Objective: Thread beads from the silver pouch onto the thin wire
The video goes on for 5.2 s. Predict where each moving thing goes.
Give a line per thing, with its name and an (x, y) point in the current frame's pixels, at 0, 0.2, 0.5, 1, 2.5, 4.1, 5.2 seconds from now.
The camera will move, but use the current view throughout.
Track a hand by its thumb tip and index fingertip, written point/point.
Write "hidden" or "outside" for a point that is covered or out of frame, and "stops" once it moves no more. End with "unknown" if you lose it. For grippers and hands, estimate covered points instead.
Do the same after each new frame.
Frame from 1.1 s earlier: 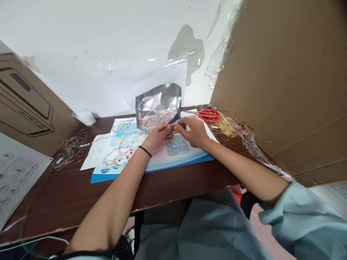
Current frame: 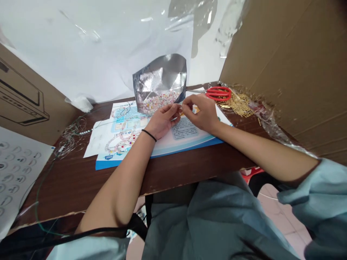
thin beading wire: (181, 106) (181, 107) (181, 107) (180, 106) (199, 101) (182, 103) (179, 109)
left hand: (179, 105)/(179, 110) (180, 105)/(179, 110) (181, 105)/(179, 111) (183, 104)/(178, 111) (148, 79)/(150, 96) (167, 95)/(167, 97) (181, 111)/(180, 114)
right hand: (183, 107)/(183, 111) (182, 107)/(183, 110) (180, 107)/(181, 110) (179, 108)/(176, 104) (199, 100)/(197, 101) (185, 103)/(184, 108) (181, 106)/(180, 110)

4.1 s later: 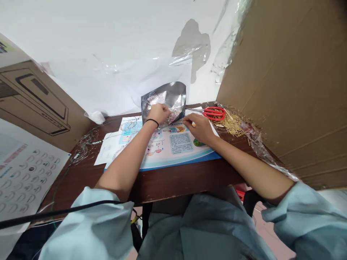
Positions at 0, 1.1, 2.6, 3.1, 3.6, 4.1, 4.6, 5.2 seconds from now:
thin beading wire: (182, 121) (179, 126) stops
left hand: (169, 113)/(169, 115) (180, 128)/(179, 130) (175, 126)/(176, 127) (178, 130)/(176, 127) (178, 128)/(176, 127) stops

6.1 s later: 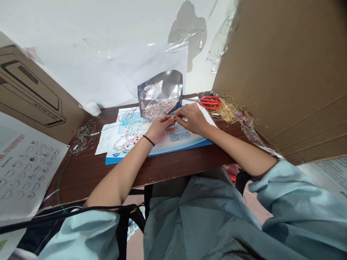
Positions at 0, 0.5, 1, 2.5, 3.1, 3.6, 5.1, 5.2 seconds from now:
left hand: (177, 118)/(175, 118) (176, 116)/(174, 119) (176, 116)/(175, 121) (172, 113)/(172, 119) (163, 113)/(164, 114) unknown
right hand: (176, 117)/(177, 120) (175, 116)/(174, 118) (174, 118)/(173, 120) (177, 114)/(175, 111) (175, 116)/(174, 119) (175, 115)/(174, 117) (177, 115)/(177, 118) (177, 115)/(177, 118)

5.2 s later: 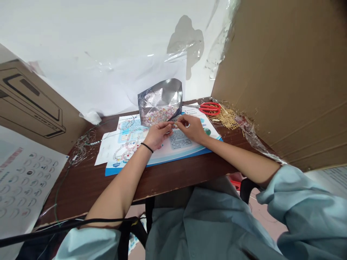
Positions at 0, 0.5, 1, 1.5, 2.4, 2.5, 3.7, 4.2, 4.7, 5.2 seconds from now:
left hand: (174, 125)/(173, 123) (173, 125)/(172, 123) (174, 124)/(172, 124) (175, 125)/(172, 125) (176, 123)/(173, 128) (176, 123)/(173, 128) (174, 121)/(172, 125) (159, 119)/(160, 122) (153, 114)/(153, 115) (169, 116)/(169, 114)
right hand: (177, 122)/(178, 125) (176, 125)/(177, 127) (177, 124)/(178, 127) (176, 125)/(178, 128) (174, 125)/(172, 127) (174, 126)/(172, 127) (180, 117)/(175, 112) (178, 125)/(176, 127) (175, 124)/(172, 125) (178, 123)/(172, 123)

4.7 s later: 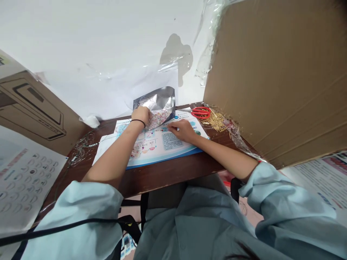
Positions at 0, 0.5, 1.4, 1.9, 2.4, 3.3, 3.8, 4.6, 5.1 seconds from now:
thin beading wire: (168, 127) (167, 125) (169, 126) (169, 126) (169, 125) (168, 126) (168, 126) (166, 124) (172, 121)
small bead: hidden (163, 120) (167, 127) (167, 127) (167, 126) (167, 127) (167, 127) (162, 124) hidden
left hand: (149, 119)/(149, 120) (163, 121)/(162, 119) (170, 127)/(167, 126) (170, 127)/(167, 126) (170, 127)/(168, 127) (171, 126)/(167, 128) (170, 126)/(167, 128) (161, 122)/(161, 125) (156, 122)/(152, 123)
right hand: (168, 128)/(166, 130) (171, 127)/(166, 127) (171, 125)/(171, 128) (171, 126)/(171, 128) (170, 127)/(171, 129) (168, 127)/(168, 128) (168, 127)/(167, 128) (169, 126)/(168, 127) (175, 122)/(174, 124)

